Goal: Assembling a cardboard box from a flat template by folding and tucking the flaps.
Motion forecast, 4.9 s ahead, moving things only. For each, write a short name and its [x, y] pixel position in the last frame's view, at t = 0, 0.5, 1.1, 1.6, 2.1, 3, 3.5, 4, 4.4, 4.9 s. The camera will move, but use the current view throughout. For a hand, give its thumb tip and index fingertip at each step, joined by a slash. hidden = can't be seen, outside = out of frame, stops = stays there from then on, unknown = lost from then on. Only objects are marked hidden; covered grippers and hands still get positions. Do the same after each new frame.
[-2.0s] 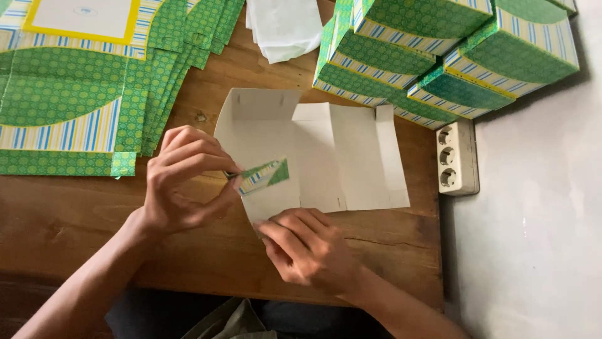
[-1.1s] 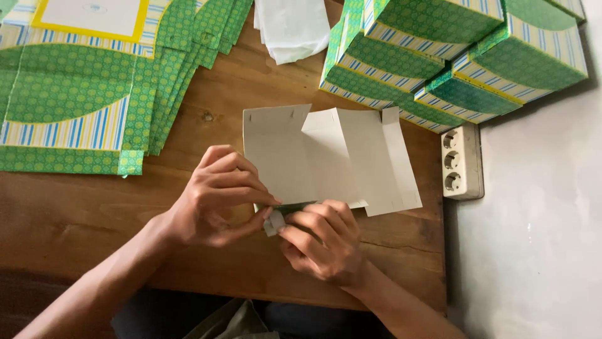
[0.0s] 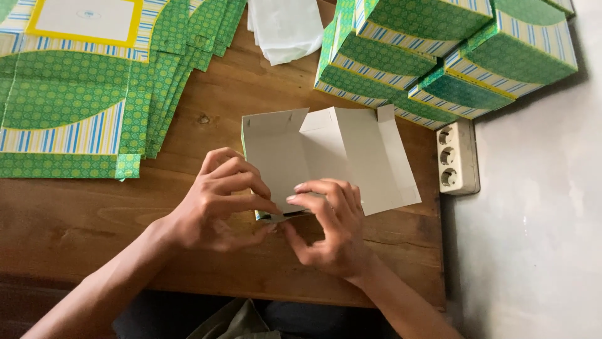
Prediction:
green patterned cardboard box with white inside: [320, 162] [324, 164] [324, 155] [319, 167] [317, 159] [317, 143] [319, 138] [339, 138] stops
left hand: [276, 226]/[275, 213] [278, 219]/[274, 215] [266, 209]/[264, 207] [258, 217]/[263, 212] [294, 213]/[279, 213] [304, 190]/[302, 191] [305, 189]/[304, 188] [306, 177]/[303, 168] [306, 187]/[301, 191] [308, 185]/[303, 191]
right hand: [285, 218]/[291, 203] [280, 216]/[285, 215] [296, 214]/[294, 203] [323, 232]/[318, 178] [341, 210]/[341, 205] [326, 212]/[319, 175] [328, 188]/[325, 180] [331, 180]/[331, 176] [327, 182]/[329, 180] [325, 183]/[327, 182]

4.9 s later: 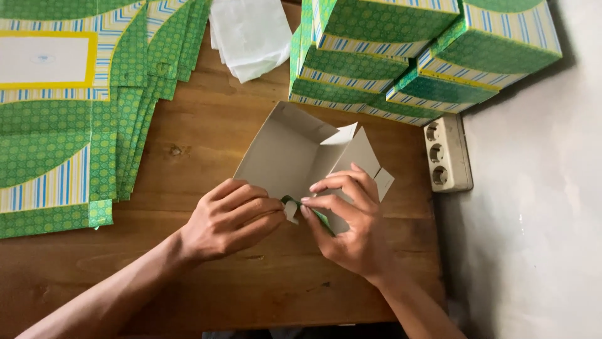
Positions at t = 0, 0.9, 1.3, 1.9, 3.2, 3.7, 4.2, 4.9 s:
green patterned cardboard box with white inside: [309, 165] [304, 161] [304, 160] [301, 157] [296, 182] [282, 198] [279, 188] [285, 163]
left hand: [280, 215]/[277, 221] [274, 218]/[275, 221] [275, 215]/[277, 219] [277, 210]/[277, 215] [261, 221]/[284, 211] [195, 120]/[208, 108] [288, 257]/[294, 240] [275, 208]/[263, 207]
right hand: [301, 208]/[303, 207] [305, 205]/[304, 204] [301, 206]/[300, 203] [298, 211]/[298, 209] [315, 212]/[303, 180] [335, 214]/[315, 202] [325, 216]/[336, 225] [331, 225]/[325, 219]

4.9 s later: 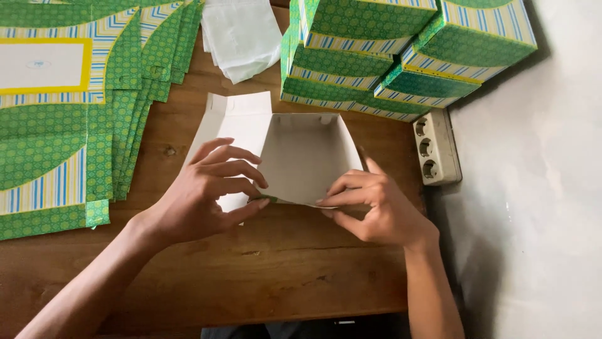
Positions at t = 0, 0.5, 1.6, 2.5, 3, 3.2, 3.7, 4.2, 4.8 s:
green patterned cardboard box with white inside: [277, 158] [277, 156] [262, 162] [257, 163] [259, 166] [263, 162] stops
left hand: [268, 202]/[256, 202] [263, 201]/[266, 199] [267, 211]/[276, 206] [270, 208]/[280, 205] [271, 211]/[282, 208] [274, 225]/[285, 207] [272, 229]/[281, 198] [271, 221]/[284, 195] [268, 222]/[283, 198]
right hand: [324, 218]/[317, 212] [322, 216]/[315, 209] [281, 217]/[280, 220] [281, 222]/[284, 228] [282, 218]/[286, 227] [291, 210]/[297, 216] [286, 215]/[288, 212] stops

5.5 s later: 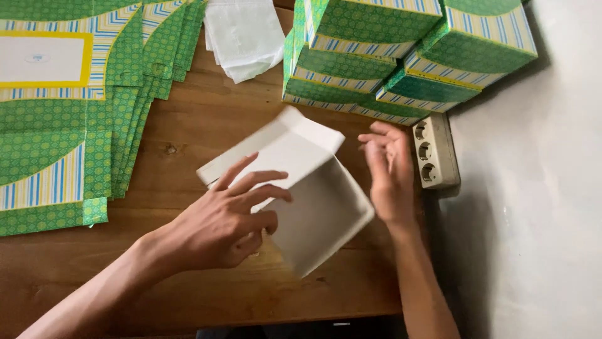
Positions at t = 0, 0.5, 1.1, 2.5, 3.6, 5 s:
green patterned cardboard box with white inside: [296, 188] [297, 180] [298, 181] [287, 178] [284, 186] [290, 182]
left hand: [258, 228]/[266, 233] [237, 185]/[251, 189] [362, 223]/[371, 171] [346, 202]/[350, 193] [346, 206]/[354, 201] [344, 219]/[357, 197]
right hand: [373, 144]/[368, 133] [351, 156]/[368, 122] [363, 176]/[376, 170] [358, 196]/[356, 194] [371, 201]/[361, 196] [369, 182]/[379, 173]

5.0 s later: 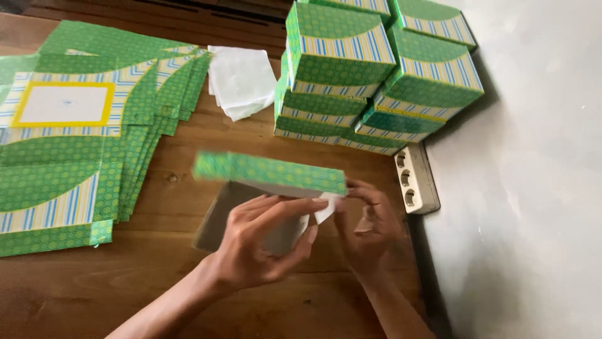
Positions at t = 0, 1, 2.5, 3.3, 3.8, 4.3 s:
green patterned cardboard box with white inside: [268, 198] [302, 210] [330, 204] [334, 203] [340, 206] [316, 206]
left hand: [311, 227]/[320, 206] [271, 186]/[277, 179] [311, 227]/[307, 225] [310, 216]/[306, 218] [313, 212]/[304, 216] [262, 169]/[262, 173]
right hand: [341, 199]/[350, 191] [373, 182]/[384, 167] [323, 218]/[331, 221] [321, 216]/[327, 213] [326, 218]/[318, 215] [355, 195]/[370, 165]

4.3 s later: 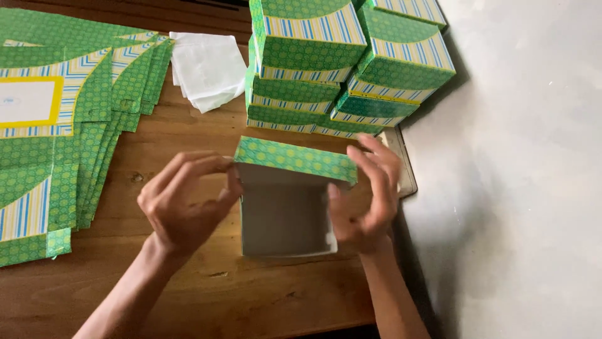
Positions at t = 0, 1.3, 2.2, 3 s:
green patterned cardboard box with white inside: [290, 200] [274, 222] [331, 189] [372, 171]
left hand: [231, 164]/[231, 168] [266, 193]/[247, 150] [301, 230]/[290, 159] [312, 251]/[317, 201]
right hand: [331, 185]/[344, 153] [303, 189]/[302, 176] [340, 178]/[336, 171] [317, 189]/[307, 178]

